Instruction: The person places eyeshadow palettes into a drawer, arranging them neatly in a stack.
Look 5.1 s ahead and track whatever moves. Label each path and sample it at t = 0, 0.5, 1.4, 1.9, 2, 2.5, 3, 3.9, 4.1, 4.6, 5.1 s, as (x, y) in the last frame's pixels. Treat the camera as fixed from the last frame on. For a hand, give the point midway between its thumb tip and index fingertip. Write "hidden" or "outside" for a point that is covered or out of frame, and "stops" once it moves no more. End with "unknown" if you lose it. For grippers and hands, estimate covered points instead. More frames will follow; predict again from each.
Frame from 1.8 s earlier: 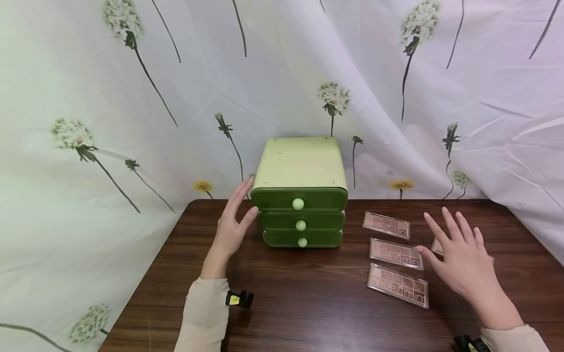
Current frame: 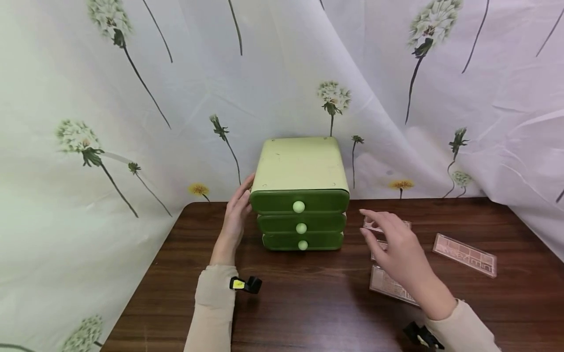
green drawer with round knob: (300, 201) (300, 201) (299, 202) (299, 202) (299, 202) (299, 204) (300, 210) (300, 221) (300, 224) (300, 229) (301, 234)
right hand: (351, 220) (310, 213) (287, 209) (286, 209) (286, 209) (285, 211) (286, 217) (286, 229) (286, 232) (287, 238) (287, 243)

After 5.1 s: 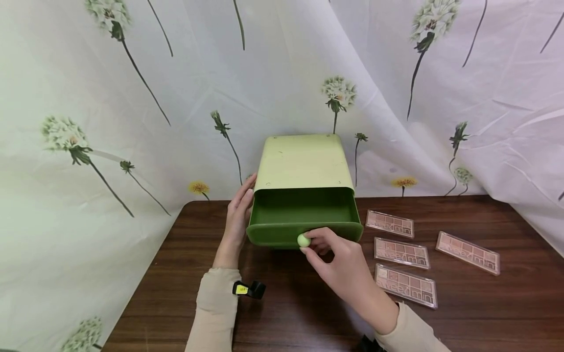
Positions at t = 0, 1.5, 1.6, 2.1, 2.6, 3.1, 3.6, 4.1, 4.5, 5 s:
right hand: (292, 244) (332, 260) (338, 263) (369, 273) (386, 276) (394, 280) (394, 285) (387, 285) (386, 285) (389, 280)

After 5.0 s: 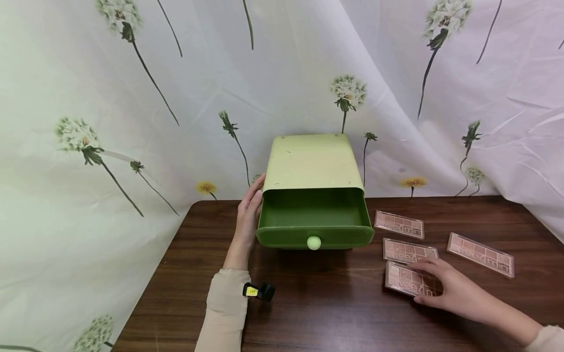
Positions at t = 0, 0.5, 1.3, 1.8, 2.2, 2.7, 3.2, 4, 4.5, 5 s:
pink eyeshadow palette in clear case: (416, 282) (420, 276) (427, 257) (426, 242) (416, 229) (394, 219) (361, 213) (321, 211) (310, 214) (310, 218)
right hand: (399, 282) (403, 274) (413, 258) (413, 245) (402, 233) (380, 224) (348, 217) (310, 213) (298, 215) (295, 215)

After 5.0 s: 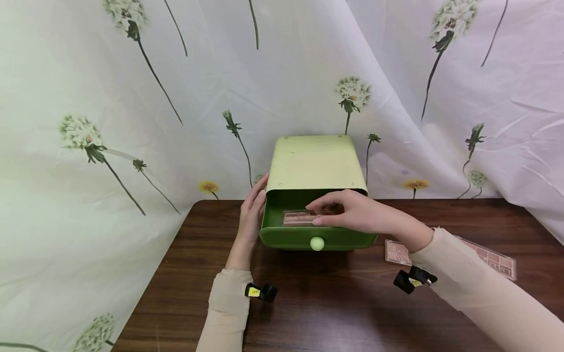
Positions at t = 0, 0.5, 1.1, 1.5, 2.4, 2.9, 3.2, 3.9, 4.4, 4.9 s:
right hand: (299, 216) (299, 217) (301, 218) (300, 216) (322, 211) (369, 205) (385, 213) (396, 231) (399, 241) (401, 247)

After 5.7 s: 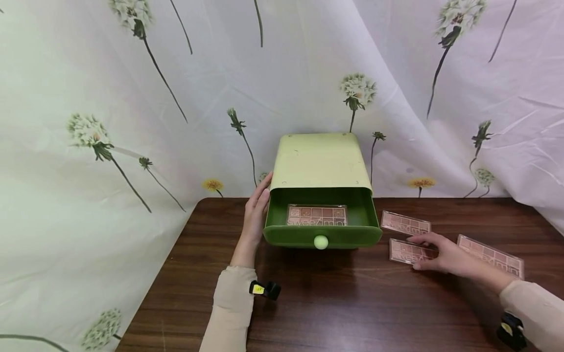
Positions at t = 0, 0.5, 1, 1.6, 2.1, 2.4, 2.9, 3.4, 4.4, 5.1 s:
pink eyeshadow palette in clear case: (418, 255) (417, 254) (418, 253) (421, 247) (422, 236) (425, 233) (428, 231) (420, 228) (386, 216) (349, 210)
right hand: (398, 252) (396, 254) (396, 253) (399, 244) (402, 235) (406, 233) (409, 231) (401, 228) (367, 216) (332, 213)

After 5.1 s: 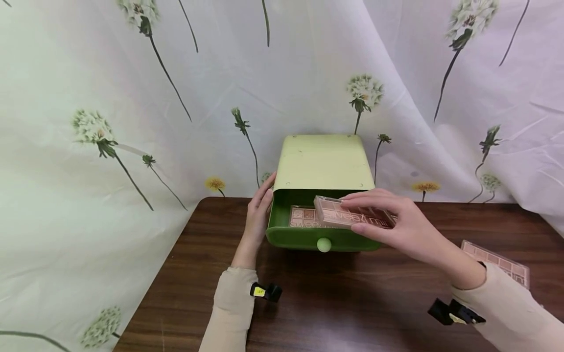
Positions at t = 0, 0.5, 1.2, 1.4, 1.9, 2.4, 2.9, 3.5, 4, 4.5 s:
pink eyeshadow palette in clear case: (354, 214) (332, 211) (323, 214) stops
right hand: (336, 216) (316, 214) (302, 216) (302, 217) (304, 218) (301, 217) (303, 214) (323, 210) (361, 208) (388, 211)

